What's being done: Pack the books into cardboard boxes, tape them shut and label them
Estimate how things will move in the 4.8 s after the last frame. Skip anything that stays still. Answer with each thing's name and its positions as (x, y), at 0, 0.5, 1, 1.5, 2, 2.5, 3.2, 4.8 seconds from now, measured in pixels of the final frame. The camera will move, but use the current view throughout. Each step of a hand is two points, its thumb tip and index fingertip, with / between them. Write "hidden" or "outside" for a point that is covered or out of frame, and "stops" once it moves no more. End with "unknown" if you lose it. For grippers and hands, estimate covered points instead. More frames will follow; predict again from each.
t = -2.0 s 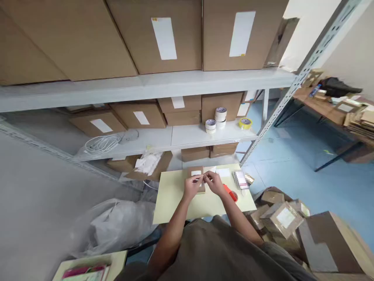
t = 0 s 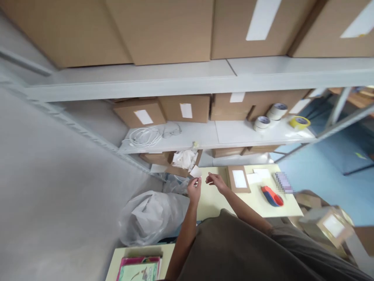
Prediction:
small cardboard parcel: (238, 179) (238, 179) (238, 179) (238, 179) (238, 179) (238, 179) (224, 176) (373, 235)
white shipping label: (196, 173) (230, 175) (232, 181) (231, 181) (233, 182) (235, 181) (222, 175) outside
left hand: (201, 179)/(201, 180) (233, 180)/(229, 179) (234, 186)/(233, 186) (233, 186)/(232, 186) (233, 187)/(232, 187) (235, 185)/(235, 181) (224, 180)/(219, 174) outside/(364, 205)
right hand: (209, 172)/(208, 179) (239, 181)/(239, 183) (242, 187)/(244, 185) (241, 187)/(244, 186) (241, 189)/(242, 188) (240, 188)/(245, 190) (229, 181)/(228, 182) outside

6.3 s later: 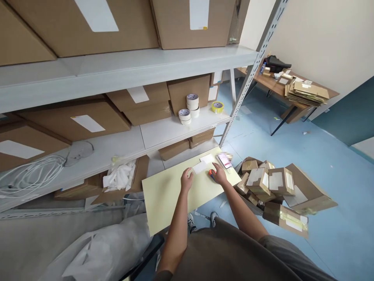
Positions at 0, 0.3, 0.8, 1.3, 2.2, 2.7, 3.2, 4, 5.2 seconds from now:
orange and blue tape dispenser: (213, 173) (216, 175) (218, 179) (205, 170) (180, 163) (182, 149) (173, 133) stops
left hand: (192, 172)/(192, 168) (204, 182)/(203, 178) (210, 191)/(209, 189) (188, 170)/(187, 165) (165, 159)/(170, 160) (157, 148)/(160, 143) unknown
right hand: (213, 170)/(212, 163) (218, 177)/(217, 175) (219, 184)/(218, 182) (211, 172)/(206, 172) (180, 171)/(182, 156) (182, 155)/(183, 145) (174, 138)/(175, 131) (163, 148)/(159, 140) outside

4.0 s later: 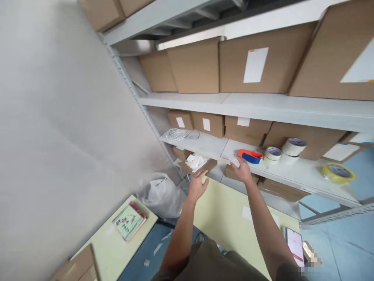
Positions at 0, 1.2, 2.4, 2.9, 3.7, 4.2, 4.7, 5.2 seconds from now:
light green book: (128, 221) (128, 221) (127, 227) (110, 232) (142, 209) (213, 200) (237, 196) (221, 185)
left hand: (207, 178)/(208, 171) (112, 244)/(113, 232) (125, 235)/(125, 234) (98, 248)/(104, 244) (131, 225)/(137, 212) (202, 207)/(206, 195) (234, 202)/(235, 193) (209, 186)/(217, 174)
right hand: (231, 163)/(233, 155) (138, 221)/(139, 213) (137, 231)/(133, 228) (117, 230)/(123, 219) (144, 213)/(149, 206) (221, 213)/(224, 204) (237, 209)/(242, 201) (230, 196)/(235, 187)

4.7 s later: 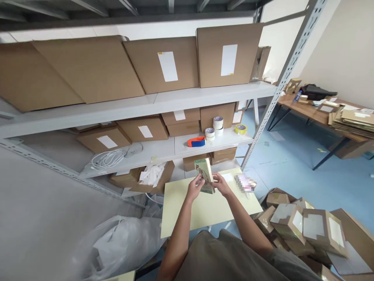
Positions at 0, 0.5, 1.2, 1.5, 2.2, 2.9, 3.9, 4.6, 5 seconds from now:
light green book: (205, 176) (189, 176) (193, 174) (197, 167) (192, 170) (194, 193) (170, 194) stops
left hand: (205, 181)/(202, 175) (180, 182)/(182, 169) (184, 176)/(181, 170) (204, 185)/(198, 169) (184, 185)/(181, 171) (193, 199)/(189, 194) (168, 201)/(168, 196) (182, 165)/(181, 159) (179, 168)/(177, 162)
right hand: (209, 184)/(210, 176) (200, 178)/(200, 170) (201, 177)/(202, 170) (196, 175)/(199, 166) (200, 176)/(199, 169) (206, 191)/(207, 188) (175, 197)/(178, 192) (203, 169)/(201, 160) (199, 145)/(196, 140)

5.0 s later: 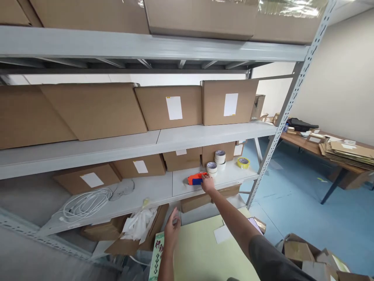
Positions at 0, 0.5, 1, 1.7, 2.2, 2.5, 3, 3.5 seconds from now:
orange and blue tape dispenser: (198, 180) (192, 187) (204, 238) (252, 261) (256, 264) (256, 264) (256, 264) hidden
left hand: (180, 217)/(177, 208) (168, 232)/(167, 222) (164, 256)/(164, 245) outside outside outside outside outside
right hand: (202, 182)/(199, 176) (195, 194)/(193, 192) (207, 247)/(205, 245) (254, 270)/(253, 265) (208, 268)/(205, 256) outside outside outside

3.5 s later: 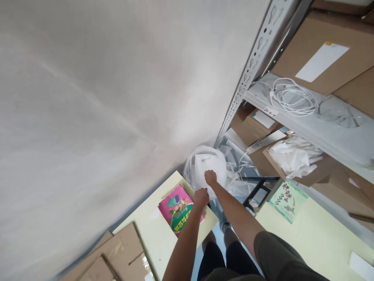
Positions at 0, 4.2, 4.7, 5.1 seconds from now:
white foam wrapping sheet: (208, 170) (354, 280) (318, 259) (332, 268)
left hand: (205, 193)/(206, 191) (289, 228)/(284, 222) unknown
right hand: (206, 175)/(205, 174) outside outside outside

